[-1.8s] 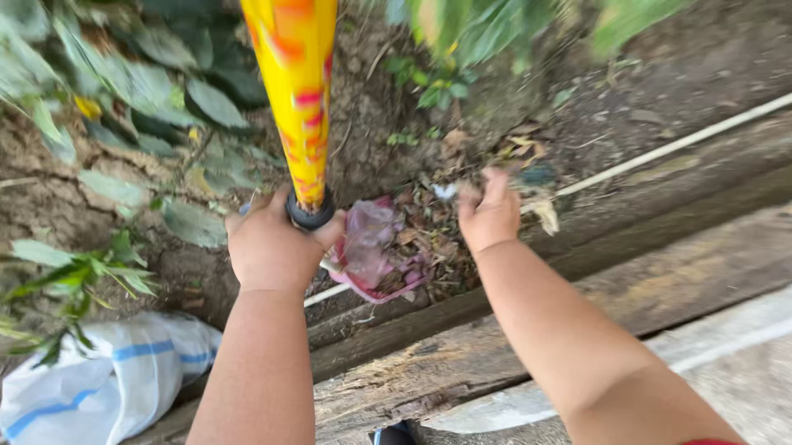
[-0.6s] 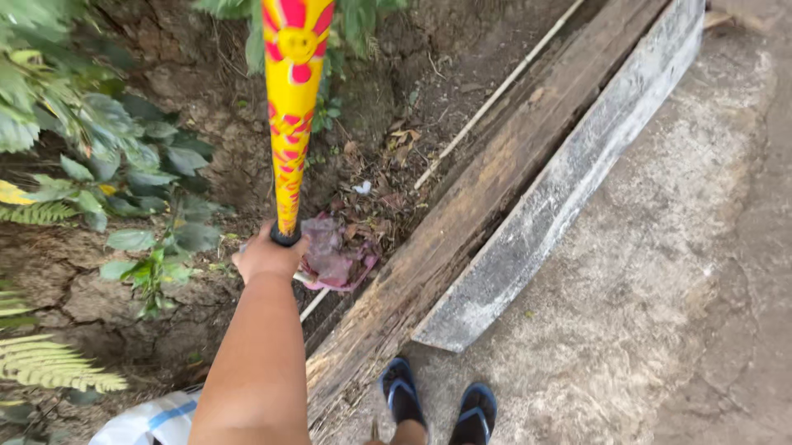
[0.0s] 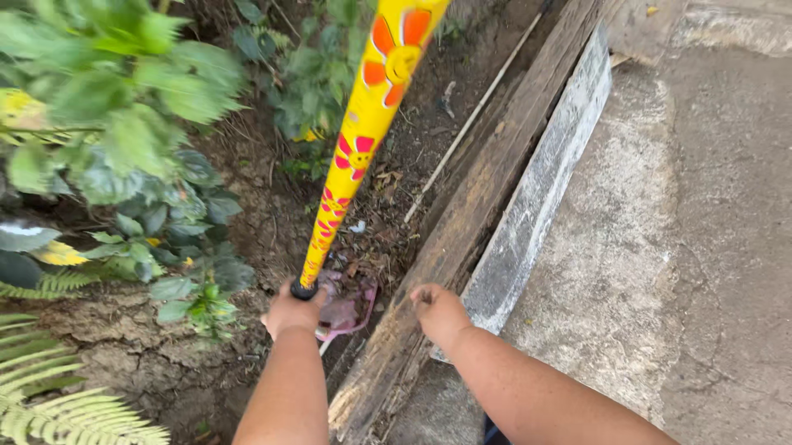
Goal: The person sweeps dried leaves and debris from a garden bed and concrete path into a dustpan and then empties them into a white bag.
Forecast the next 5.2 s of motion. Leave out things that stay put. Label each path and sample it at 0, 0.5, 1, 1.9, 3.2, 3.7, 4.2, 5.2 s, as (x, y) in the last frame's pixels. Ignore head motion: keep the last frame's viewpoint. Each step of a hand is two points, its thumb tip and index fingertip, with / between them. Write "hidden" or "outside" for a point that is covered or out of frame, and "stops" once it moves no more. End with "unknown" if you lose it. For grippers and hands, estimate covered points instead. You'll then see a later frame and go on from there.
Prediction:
stick broom with yellow flowered handle: (304, 286) (324, 282) (408, 208) (397, 180) (408, 149) (425, 154) (425, 156) (419, 145)
pink dustpan with white handle: (343, 308) (344, 310) (325, 311) (321, 304) (302, 231) (310, 240) stops
left hand: (326, 291)/(292, 277) (339, 290)/(305, 276) (308, 301)/(300, 299) (285, 305)/(281, 306) (184, 261)/(205, 269) (173, 276)/(197, 283) (172, 279)/(196, 287) (196, 258)/(216, 265)
right hand: (417, 299)/(414, 299) (385, 300)/(381, 298) (390, 254)/(380, 234) (451, 306)/(448, 294) (400, 161)/(403, 163) (407, 168)/(411, 171) (408, 177)/(413, 179) (400, 176)/(405, 172)

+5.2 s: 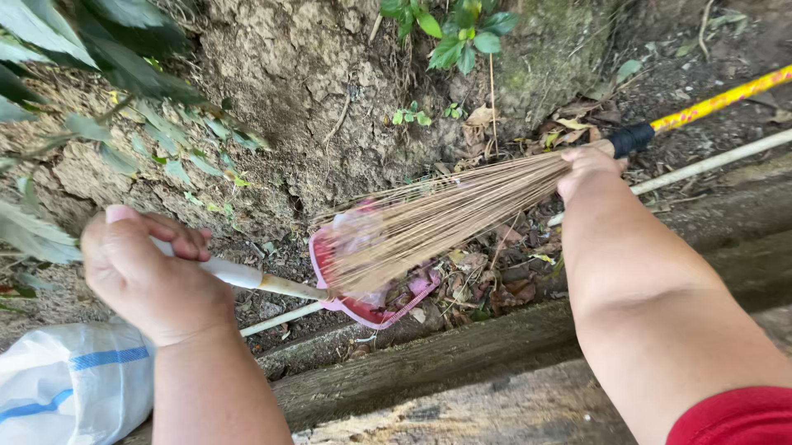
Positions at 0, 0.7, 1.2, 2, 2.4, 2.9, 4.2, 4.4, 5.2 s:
stick broom with yellow flowered handle: (629, 140) (643, 217) outside outside (686, 360) outside outside outside (567, 422)
pink dustpan with white handle: (364, 272) (325, 321) (341, 329) (379, 328) (378, 343) (371, 329) (360, 333) (365, 332) (359, 346)
pile of dried leaves and litter: (489, 253) (489, 253) (489, 253) (489, 253) (489, 253) (484, 267) (437, 293) (419, 323) (420, 285)
left hand: (117, 217)/(158, 245) (132, 279)/(163, 280) (274, 321)/(288, 319) (335, 324)/(330, 319) (331, 339)/(337, 327) (348, 332)/(344, 315) (350, 344)/(344, 328) (355, 341)/(351, 324) (345, 349)/(344, 332)
right hand: (559, 164)/(568, 160) (727, 189)/(726, 189) outside outside (784, 394)/(753, 389) outside outside outside outside

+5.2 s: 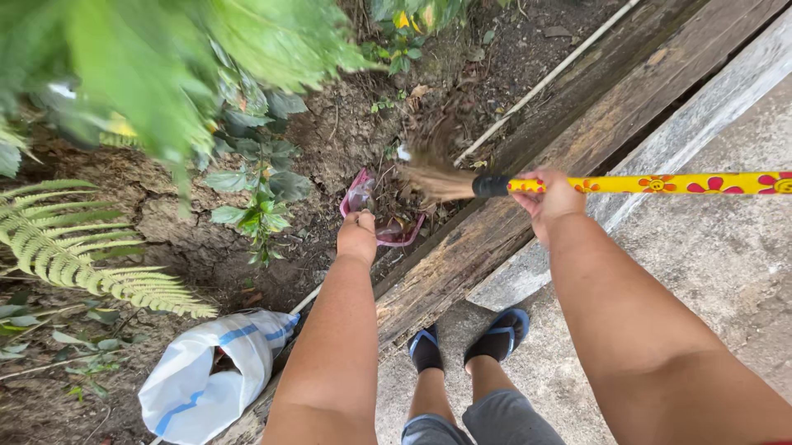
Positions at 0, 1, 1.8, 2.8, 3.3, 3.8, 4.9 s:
stick broom with yellow flowered handle: (490, 187) (559, 110) (524, 188) (492, 198) (483, 228) (478, 238) (450, 326)
pink dustpan with white handle: (375, 214) (373, 204) (371, 206) (374, 213) (368, 225) (363, 239) (295, 317)
pile of dried leaves and litter: (402, 192) (408, 183) (397, 199) (389, 196) (386, 204) (372, 221) (293, 298)
left hand: (367, 211)/(364, 215) (372, 209)/(369, 213) (368, 208)/(364, 209) (352, 213)/(362, 217) (356, 226)/(355, 222) (364, 255)/(363, 258) (311, 362)/(315, 361)
right hand: (541, 170)/(536, 172) (617, 102)/(602, 110) (588, 171)/(585, 174) (538, 180)/(530, 185) (529, 208)/(522, 211) (520, 220)/(518, 222) (509, 296)/(504, 295)

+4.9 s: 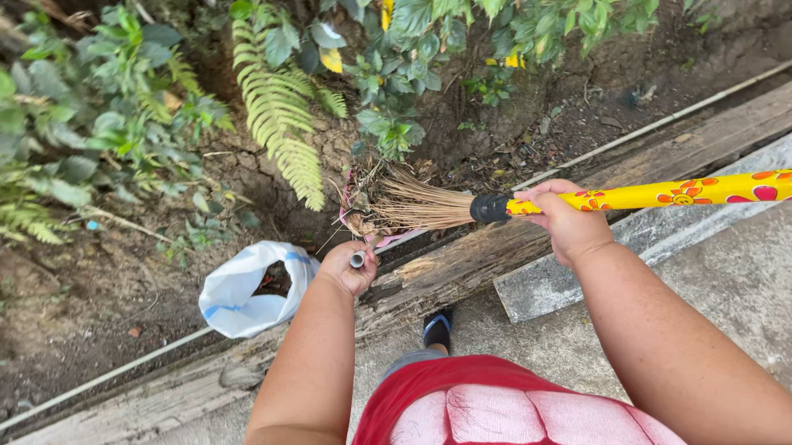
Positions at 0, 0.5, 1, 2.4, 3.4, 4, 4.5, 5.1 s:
stick broom with yellow flowered handle: (490, 208) (457, 247) (316, 303) (339, 286) (339, 286) (333, 284) (329, 288) (334, 290)
pink dustpan with white handle: (369, 210) (333, 253) (200, 329) (199, 323) (200, 321) (198, 316) (195, 306) (206, 294)
pile of dried leaves and litter: (374, 195) (336, 237) (206, 312) (213, 312) (216, 315) (218, 312) (217, 310) (228, 297)
left hand: (365, 246)/(368, 247) (329, 294)/(339, 286) (219, 376)/(228, 364) (236, 348)/(236, 345) (241, 358)/(240, 356) (237, 349)/(239, 351) (242, 360)/(239, 357) (253, 359)/(231, 350)
right hand: (534, 195)/(531, 194) (499, 227)/(497, 223) (352, 278)/(351, 277) (379, 262)/(374, 264) (374, 262)/(375, 260) (367, 259)/(368, 256) (357, 263)/(360, 264) (358, 264)/(362, 263)

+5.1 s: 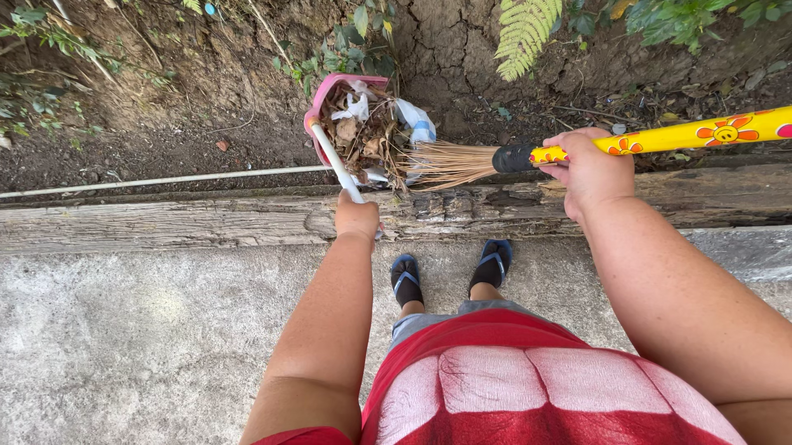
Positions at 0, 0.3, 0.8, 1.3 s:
pink dustpan with white handle: (345, 119) (351, 109) (364, 92) (375, 95)
pile of dried leaves and litter: (365, 131) (372, 126) (378, 123) (382, 125)
left hand: (372, 206)/(347, 190) (374, 214)/(349, 195) (373, 229)/(346, 203) (367, 237)/(344, 204)

